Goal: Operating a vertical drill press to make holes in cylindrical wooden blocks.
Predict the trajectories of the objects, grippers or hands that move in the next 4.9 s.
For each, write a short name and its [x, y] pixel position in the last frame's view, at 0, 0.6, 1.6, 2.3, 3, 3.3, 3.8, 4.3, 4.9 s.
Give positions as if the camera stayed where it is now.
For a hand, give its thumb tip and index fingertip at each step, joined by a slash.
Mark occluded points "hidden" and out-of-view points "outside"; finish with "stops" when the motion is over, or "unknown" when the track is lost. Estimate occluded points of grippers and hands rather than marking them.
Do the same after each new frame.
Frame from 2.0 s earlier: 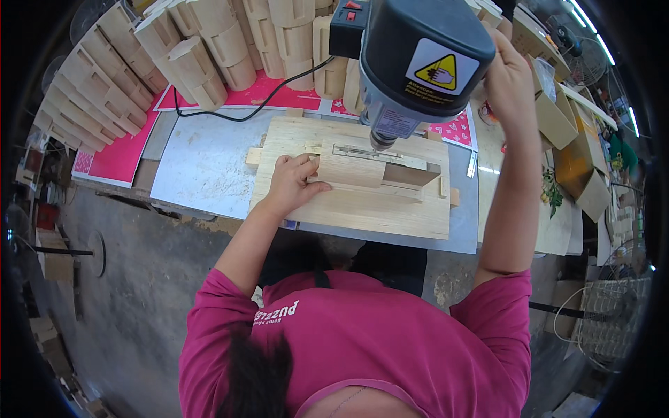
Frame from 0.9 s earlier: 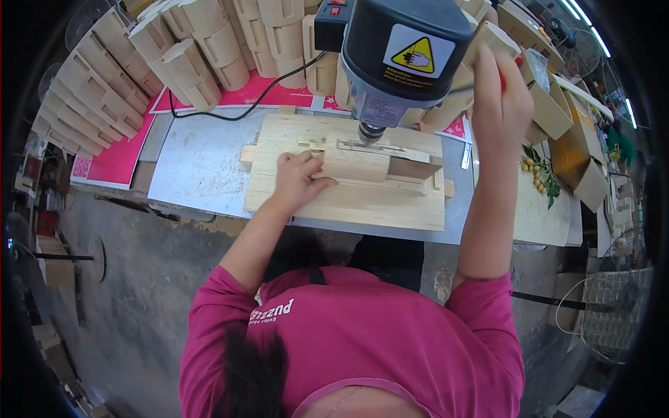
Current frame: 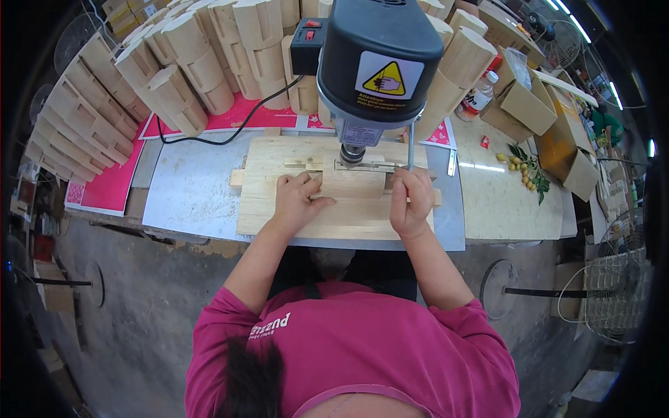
drill press feed lever with red knob: [411, 152] [450, 53] [457, 53] [457, 53] [457, 53] [457, 53] [438, 114] [414, 153] [447, 54]
wooden sliding drill jig: [387, 182] [397, 182] [336, 248] [375, 220] [374, 181] [375, 182] [374, 181] [373, 181] [392, 182]
grooved cylindrical wooden block: [353, 180] [355, 178] [229, 237] [333, 216] [335, 176] [333, 177] [332, 178] [334, 177] [352, 178]
left hand: [331, 203]/[324, 188] [335, 201]/[328, 181] [201, 221]/[206, 235] [316, 225]/[310, 214] [314, 202]/[305, 171] [313, 204]/[307, 178] [311, 205]/[306, 179] [313, 204]/[306, 180] [333, 201]/[326, 183]
right hand: [396, 180]/[397, 173] [432, 40]/[435, 40] [380, 247]/[379, 229] [391, 222]/[391, 206] [388, 181]/[394, 161] [412, 146]/[430, 112] [452, 100]/[451, 101] [398, 179]/[399, 173] [435, 33]/[431, 44]

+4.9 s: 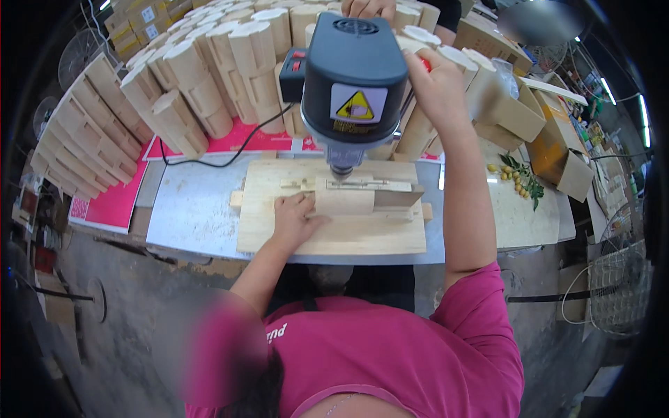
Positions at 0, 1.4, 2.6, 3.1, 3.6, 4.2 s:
drill press feed lever with red knob: [418, 73] [410, 77] [412, 88] stops
wooden sliding drill jig: [383, 200] [371, 196] [338, 249] [347, 238] [338, 250] [338, 225]
grooved cylindrical wooden block: [344, 198] [331, 199] [236, 246] [287, 240] [185, 214] [175, 200]
left hand: [327, 220]/[320, 203] [318, 224]/[312, 211] [210, 235]/[215, 236] [263, 222]/[264, 239] [189, 228]/[173, 218] [182, 205]/[160, 184]
right hand: [406, 55]/[406, 65] [384, 71]/[400, 72] [370, 246]/[367, 228] [383, 239]/[382, 221] [384, 250]/[381, 232] [372, 232]/[372, 213]

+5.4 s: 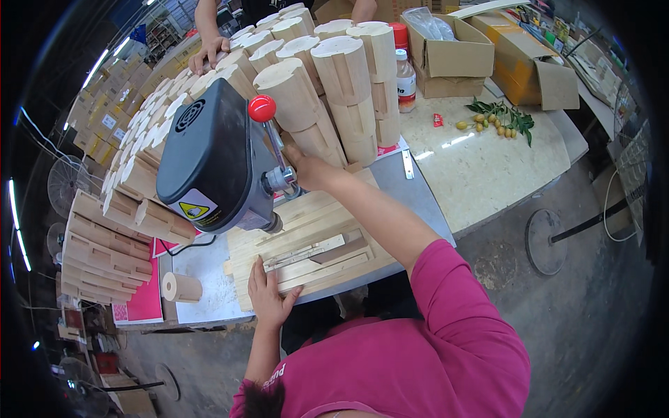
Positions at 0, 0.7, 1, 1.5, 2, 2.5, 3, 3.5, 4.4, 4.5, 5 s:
stack of cylindrical wooden blocks: [380, 86] [380, 86] [380, 86] [380, 86] [380, 86] [380, 79] [407, 78] [441, 85] [461, 91] stops
right hand: [300, 173]/[290, 145] [301, 179]/[296, 147] [316, 188]/[314, 168] [342, 162]/[359, 140] [394, 133]/[414, 112] [375, 127]/[389, 93] [398, 124]/[415, 95] [427, 130]/[445, 102] [449, 139]/[477, 123] [387, 150]/[412, 125] [347, 144]/[371, 114]

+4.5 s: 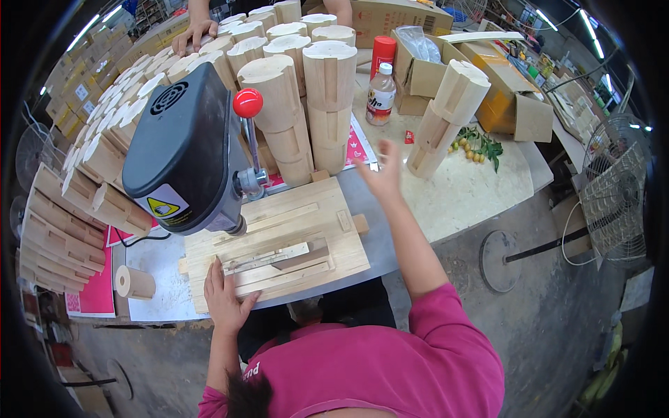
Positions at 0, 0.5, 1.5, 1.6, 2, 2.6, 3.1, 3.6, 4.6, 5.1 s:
stack of cylindrical wooden blocks: [329, 107] [330, 102] [453, 149] [462, 151] [472, 148] stops
stack of cylindrical wooden blocks: [280, 122] [280, 122] [280, 122] [280, 122] [280, 122] [282, 121] [283, 116] [281, 109] [349, 101] [435, 149]
left hand: [259, 291]/[230, 270] [260, 291]/[233, 275] [258, 291]/[231, 269] [258, 291]/[231, 269] [260, 292]/[233, 268] [259, 290]/[232, 267] [261, 291]/[233, 270] [261, 291]/[235, 275] [194, 334]/[157, 287] [337, 321]/[329, 283]
right hand: [358, 161]/[386, 139] [318, 151]/[347, 123] [414, 189]/[450, 172] [423, 189]/[459, 174] [438, 179]/[472, 171] [295, 170]/[318, 134] [279, 166]/[307, 131] [279, 161]/[307, 125] [328, 157]/[358, 126] [398, 186]/[429, 168]

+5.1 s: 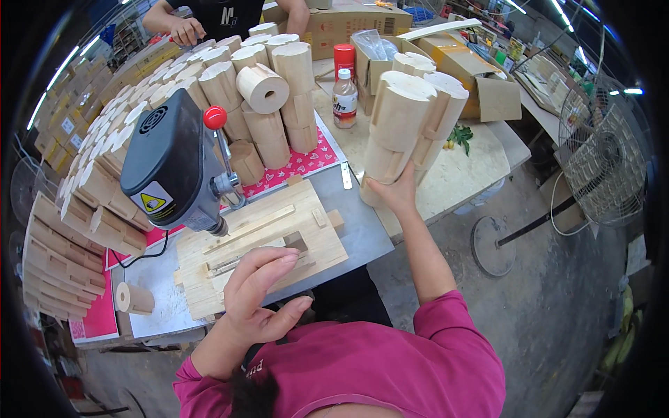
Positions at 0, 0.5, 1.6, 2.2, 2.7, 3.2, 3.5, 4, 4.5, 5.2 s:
stack of cylindrical wooden blocks: [393, 138] [382, 129] [373, 124] stops
grooved cylindrical wooden block: [262, 89] [262, 89] [264, 80] [272, 268] hidden hidden hidden hidden [256, 308] [284, 293]
grooved cylindrical wooden block: [246, 163] [246, 163] hidden hidden [246, 151] [248, 155] [257, 177] [351, 193] [400, 194] [391, 193]
left hand: [306, 297]/[291, 257] [266, 295]/[250, 264] [209, 311]/[194, 298] [282, 323]/[245, 272] unknown
right hand: [366, 179]/[395, 158] [361, 167]/[391, 152] [259, 104]/[282, 70] [301, 306]/[292, 232] [248, 170]/[247, 156] [243, 160]/[243, 145] [252, 172]/[250, 150] [359, 205]/[370, 175] [398, 205]/[414, 186] [296, 332]/[285, 251]

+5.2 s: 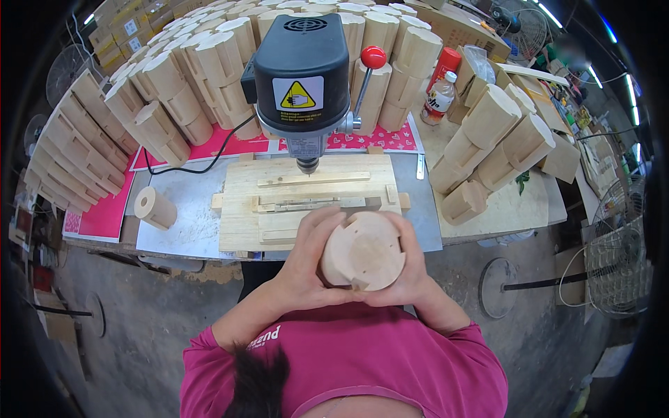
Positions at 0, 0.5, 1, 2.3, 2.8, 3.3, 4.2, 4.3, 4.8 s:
grooved cylindrical wooden block: [363, 252] [411, 51] [381, 42] [368, 54] [366, 54] [364, 52] [371, 50] stops
short stack of cylindrical wooden blocks: [369, 100] [369, 100] [369, 100] [362, 105] [362, 105] [361, 104] [362, 113] [362, 114] [363, 119]
left hand: [357, 293]/[342, 217] [266, 255]/[238, 224] [245, 253]/[228, 236] [251, 238]/[244, 224] [250, 237]/[245, 225] [248, 236]/[245, 224] [261, 230]/[252, 212] [268, 228]/[258, 210] [291, 245]/[272, 214]
right hand: [356, 295]/[384, 210] [392, 48]/[437, 37] [370, 59]/[405, 49] [340, 142]/[366, 119] [339, 146]/[364, 123] [339, 144]/[364, 121] [375, 217]/[384, 190] [366, 228]/[375, 195] [362, 220]/[365, 205]

